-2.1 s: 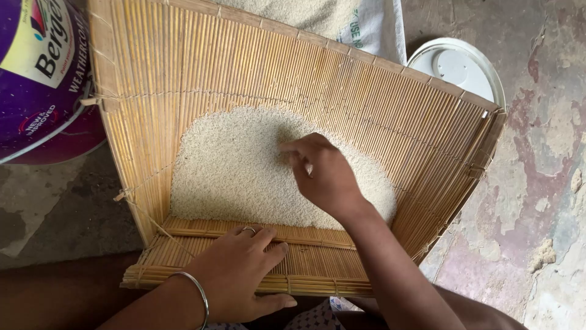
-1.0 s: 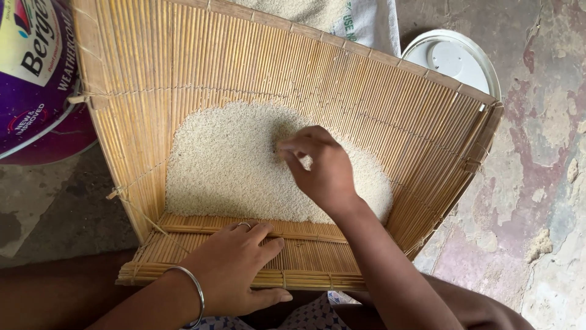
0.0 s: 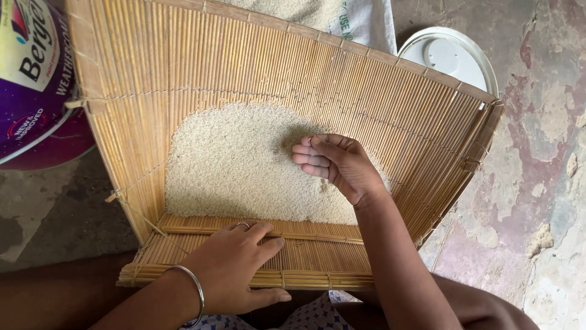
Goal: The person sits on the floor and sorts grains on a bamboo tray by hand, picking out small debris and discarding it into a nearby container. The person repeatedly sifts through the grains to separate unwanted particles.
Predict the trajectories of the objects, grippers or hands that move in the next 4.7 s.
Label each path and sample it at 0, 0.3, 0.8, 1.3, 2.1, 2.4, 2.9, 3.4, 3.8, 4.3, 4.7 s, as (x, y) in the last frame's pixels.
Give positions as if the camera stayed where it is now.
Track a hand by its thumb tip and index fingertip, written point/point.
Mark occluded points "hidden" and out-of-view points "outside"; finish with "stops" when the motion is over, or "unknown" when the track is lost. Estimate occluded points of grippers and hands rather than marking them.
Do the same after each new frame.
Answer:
left hand: (285, 300)/(274, 244) (287, 300)/(276, 243) (290, 292)/(280, 234) (266, 284)/(258, 234) (265, 284)/(263, 232) (291, 284)/(284, 228) (282, 259)/(274, 192) (138, 121)/(145, 108) (139, 140)/(141, 115) (156, 122)/(119, 70) (160, 175)/(145, 114)
right hand: (317, 141)/(307, 140) (319, 140)/(308, 139) (308, 153)/(309, 146) (481, 124)/(480, 123) (501, 102)/(502, 92) (336, 144)/(325, 136) (308, 236)/(298, 228) (278, 275)/(276, 246) (275, 296)/(269, 243) (273, 289)/(270, 240) (253, 232)/(262, 231)

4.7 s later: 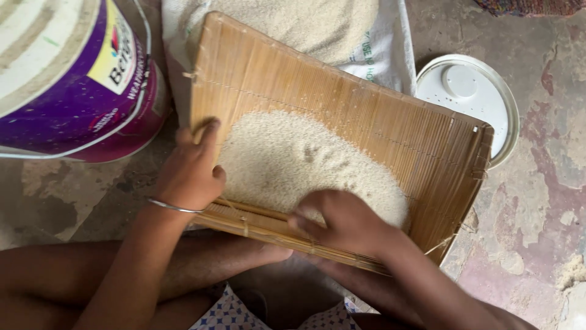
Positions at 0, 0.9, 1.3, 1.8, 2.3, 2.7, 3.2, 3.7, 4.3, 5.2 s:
bamboo winnowing tray: (325, 154) (314, 148) (316, 146) (331, 151) stops
left hand: (218, 169)/(213, 119) (221, 171)/(215, 127) (215, 166)/(215, 131) (246, 170)/(228, 137) (311, 206)/(309, 172) (311, 209)/(309, 175) (314, 204)/(314, 176) (308, 171)/(308, 153) (291, 155)/(299, 140) (281, 149)/(293, 138)
right hand: (294, 220)/(300, 221) (249, 135)/(248, 133) (323, 135)/(309, 134) (329, 150)/(323, 132) (452, 106)/(446, 100) (493, 91)/(489, 82) (352, 171)/(330, 160) (360, 187)/(347, 175) (409, 193)/(398, 192) (399, 190)/(405, 202)

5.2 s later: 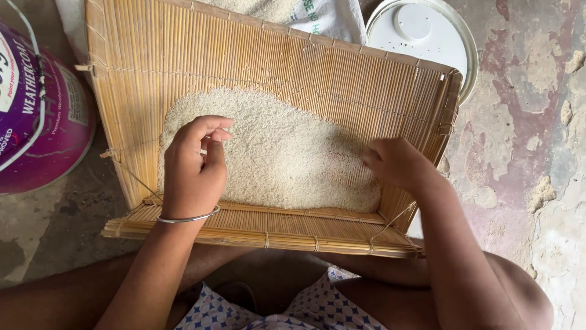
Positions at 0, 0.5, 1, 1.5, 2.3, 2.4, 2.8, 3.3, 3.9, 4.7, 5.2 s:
left hand: (217, 136)/(228, 121) (220, 136)/(231, 121) (223, 137)/(233, 122) (227, 136)/(237, 127) (239, 141)/(243, 132) (241, 142)/(245, 134) (245, 157)/(247, 146) (246, 157)/(250, 145) (247, 151)/(252, 139) (245, 141)/(249, 134) (242, 139)/(246, 132)
right hand: (367, 155)/(375, 167) (327, 173)/(333, 179) (292, 181)/(292, 176) (315, 145)/(311, 149) (314, 153)/(316, 151) (330, 136)/(331, 133) (458, 27)/(459, 24) (413, 91)/(410, 88) (359, 126)/(349, 125) (353, 141)/(350, 151) (310, 187)/(314, 176)

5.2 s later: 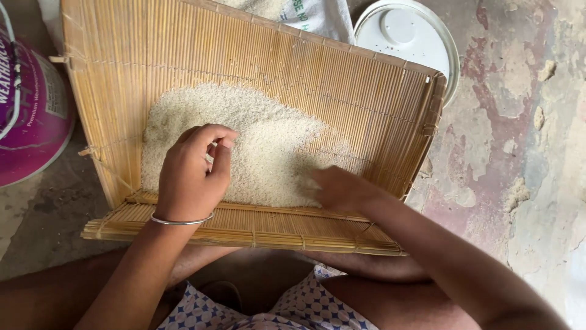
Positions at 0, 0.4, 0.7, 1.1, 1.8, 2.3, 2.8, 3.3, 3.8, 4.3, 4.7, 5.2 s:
bamboo winnowing tray: (256, 124) (256, 124) (256, 124) (280, 140) (269, 132) (293, 131) (279, 137) (287, 135) (289, 138) (292, 144) (280, 133) (275, 135)
left hand: (230, 140)/(235, 134) (228, 136)/(233, 129) (224, 134)/(227, 123) (93, 120)/(73, 96) (140, 153)/(149, 150) (151, 153)/(157, 141) (143, 160)/(157, 150) (149, 162)/(164, 149) (157, 168)/(167, 155) (126, 173)/(148, 154) (115, 176)/(133, 148) (124, 158)/(144, 141)
right hand: (299, 189)/(303, 178) (327, 114)/(313, 100) (405, 148)/(444, 121) (408, 156)/(412, 148) (418, 151)/(397, 147) (469, 152)/(432, 132) (436, 161)/(411, 159) (461, 161)/(432, 158) (450, 165)/(433, 148) (439, 200)/(455, 169) (424, 206)/(425, 200) (413, 193)/(409, 190)

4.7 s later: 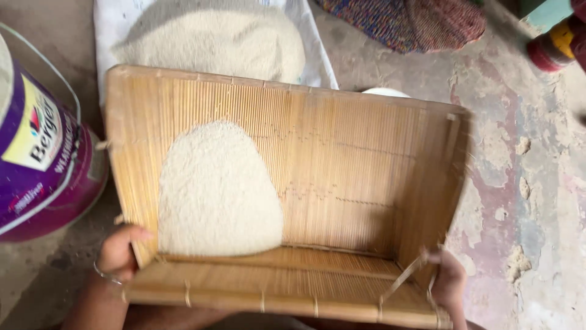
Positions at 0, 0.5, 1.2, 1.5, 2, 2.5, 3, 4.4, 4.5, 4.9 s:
bamboo winnowing tray: (287, 192) (285, 194) (280, 199) (266, 197) (260, 204) (262, 209) (268, 217) (268, 207) stops
left hand: (145, 231)/(163, 207) (155, 215)/(172, 201) (151, 217)/(167, 202) (143, 218)/(163, 199) (137, 209)/(148, 190) (242, 266)/(236, 267) (248, 284)/(229, 298) (247, 277)/(232, 288) stops
right hand: (424, 262)/(425, 257) (413, 250)/(409, 247) (408, 229)/(416, 216) (392, 231)/(405, 209) (267, 302)/(264, 269) (269, 307)/(259, 274) (285, 244)/(282, 245) (326, 211)/(313, 210) (306, 219)/(293, 229) (280, 253)/(270, 254)

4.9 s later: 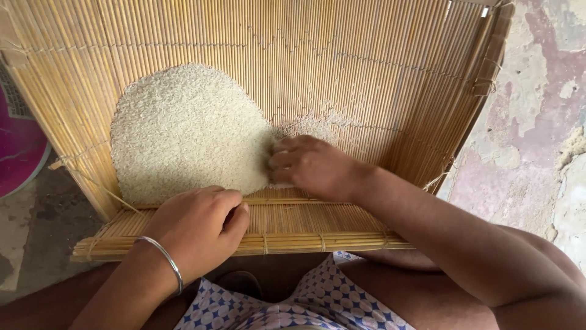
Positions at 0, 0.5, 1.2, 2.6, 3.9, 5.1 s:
right hand: (282, 175)/(270, 176) (368, 76)/(357, 89) (296, 156)/(274, 155) (381, 86)/(370, 94) (354, 75)/(332, 83) (249, 136)/(246, 125)

